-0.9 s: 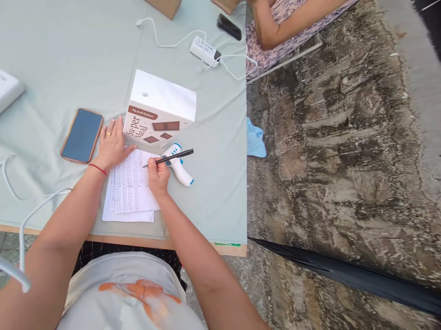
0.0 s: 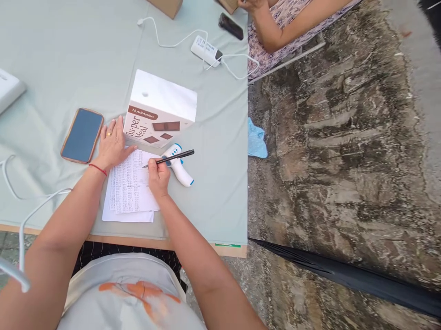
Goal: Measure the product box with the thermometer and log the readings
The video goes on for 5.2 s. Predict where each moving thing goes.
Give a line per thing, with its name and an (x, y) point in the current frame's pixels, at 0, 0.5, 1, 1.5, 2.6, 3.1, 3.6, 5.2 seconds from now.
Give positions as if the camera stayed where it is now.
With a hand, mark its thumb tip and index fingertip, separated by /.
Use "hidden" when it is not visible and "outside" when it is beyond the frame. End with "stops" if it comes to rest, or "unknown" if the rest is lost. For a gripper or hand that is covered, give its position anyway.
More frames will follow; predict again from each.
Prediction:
black pen: (170, 158) (170, 159) (171, 158) (201, 190) (141, 184) stops
white Super Meal product box: (160, 113) (160, 113) (160, 113) (159, 115) hidden (154, 110) (149, 110) (154, 107)
right hand: (151, 158)/(147, 164) (151, 158)/(147, 164) (152, 157)/(148, 164) (168, 178)/(161, 171) (147, 181)/(155, 167) (159, 143)/(159, 133) (169, 167)/(174, 160) (166, 168)/(176, 160)

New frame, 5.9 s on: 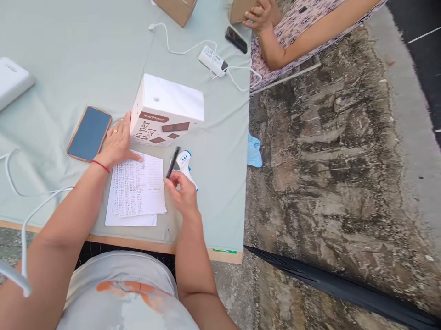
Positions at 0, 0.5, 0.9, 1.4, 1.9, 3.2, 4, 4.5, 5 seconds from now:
black pen: (172, 164) (170, 181) (165, 180) (167, 180) (166, 180) (170, 181) (173, 195) (140, 175) (140, 175)
white and blue infrared thermometer: (185, 168) (185, 168) (185, 168) (185, 168) (185, 168) (185, 168) (185, 168) (182, 167) (194, 147)
left hand: (143, 164)/(131, 112) (142, 164)/(132, 113) (142, 163)/(132, 112) (142, 163)/(132, 112) (142, 163)/(131, 112) (144, 163)/(132, 112) (141, 141)/(130, 108) (139, 129)/(131, 110) (140, 133)/(137, 114)
right hand: (161, 179)/(161, 181) (149, 172)/(151, 175) (146, 171)/(147, 175) (147, 171)/(149, 175) (147, 171)/(149, 175) (150, 170)/(153, 175) (163, 175)/(158, 169) (175, 178)/(182, 165) (190, 154)/(181, 159)

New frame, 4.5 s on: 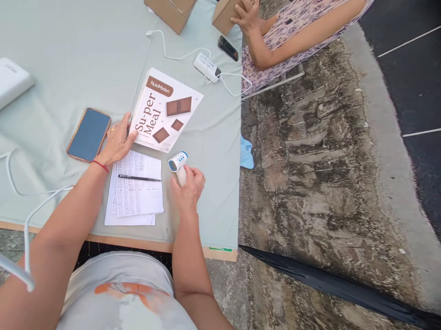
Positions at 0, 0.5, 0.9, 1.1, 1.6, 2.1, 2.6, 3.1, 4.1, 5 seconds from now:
black pen: (139, 178) (139, 178) (139, 178) (139, 178) (139, 178) (139, 178) (139, 178) (147, 172) (163, 184) (164, 184)
white Super Meal product box: (164, 111) (163, 114) (164, 114) (163, 114) (164, 115) (164, 113) (166, 115) (169, 122) stops
white and blue infrared thermometer: (179, 168) (191, 148) (181, 130) (181, 132) (179, 137) (183, 165) (174, 169) stops
left hand: (138, 131)/(130, 112) (138, 134)/(135, 116) (138, 134)/(135, 117) (138, 134)/(134, 118) (139, 135)/(133, 116) (138, 137)/(129, 112) (140, 143)/(132, 113) (145, 154)/(130, 113) (142, 169)/(134, 117) (142, 168)/(134, 117)
right hand: (173, 178)/(179, 166) (188, 155)/(178, 160) (179, 134)/(170, 140) (178, 134)/(170, 139) (171, 141)/(167, 141) (169, 175)/(172, 165) (167, 176)/(174, 167) (154, 180)/(154, 181) (144, 176)/(144, 178) (146, 175)/(145, 178)

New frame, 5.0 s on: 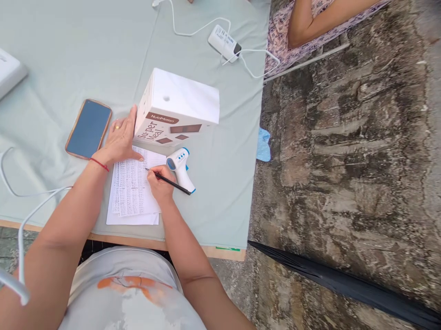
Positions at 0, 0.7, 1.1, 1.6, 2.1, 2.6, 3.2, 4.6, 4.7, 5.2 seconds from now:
black pen: (169, 182) (169, 182) (169, 181) (172, 182) (170, 181) (177, 197) (134, 175) stops
white Super Meal product box: (176, 112) (176, 112) (176, 112) (176, 112) (176, 112) (175, 109) (168, 101) stops
white and blue infrared thermometer: (181, 170) (181, 170) (181, 170) (181, 170) (181, 170) (181, 170) (177, 164) (190, 129) (189, 139) (180, 167)
left hand: (146, 163)/(136, 107) (147, 164)/(138, 108) (147, 164)/(139, 109) (146, 163)/(138, 110) (145, 162)/(139, 109) (144, 140)/(136, 103) (140, 125)/(138, 105) unknown
right hand: (149, 171)/(148, 174) (150, 171)/(150, 174) (150, 171)/(151, 174) (152, 171)/(152, 175) (151, 171)/(152, 175) (163, 171)/(159, 166) (171, 172)/(180, 163) (176, 133)/(173, 129) (175, 143)/(175, 140) (170, 172)/(175, 163)

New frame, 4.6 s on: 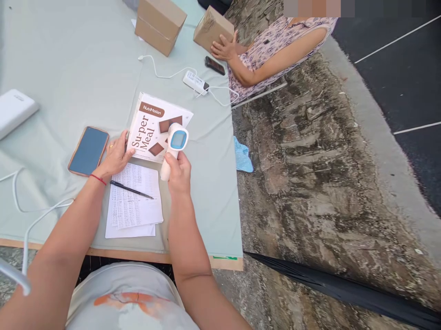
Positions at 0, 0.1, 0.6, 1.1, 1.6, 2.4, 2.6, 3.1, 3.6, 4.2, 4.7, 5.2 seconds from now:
black pen: (132, 190) (132, 190) (132, 190) (132, 190) (163, 181) (165, 191) (164, 190) (164, 190) (164, 191) (165, 191) (168, 192) (167, 194)
white Super Meal product box: (157, 127) (157, 126) (159, 127) (164, 136) stops
white and blue infrared thermometer: (174, 148) (174, 156) (171, 180) (166, 178) (169, 183) stops
right hand: (165, 152)/(163, 149) (165, 160)/(166, 157) (164, 186)/(168, 178) (156, 190)/(154, 185) (156, 193)/(159, 197) (144, 186)/(145, 188) (144, 187)/(143, 188) (144, 187)/(144, 189) (145, 187)/(145, 189) (146, 186)/(146, 188) stops

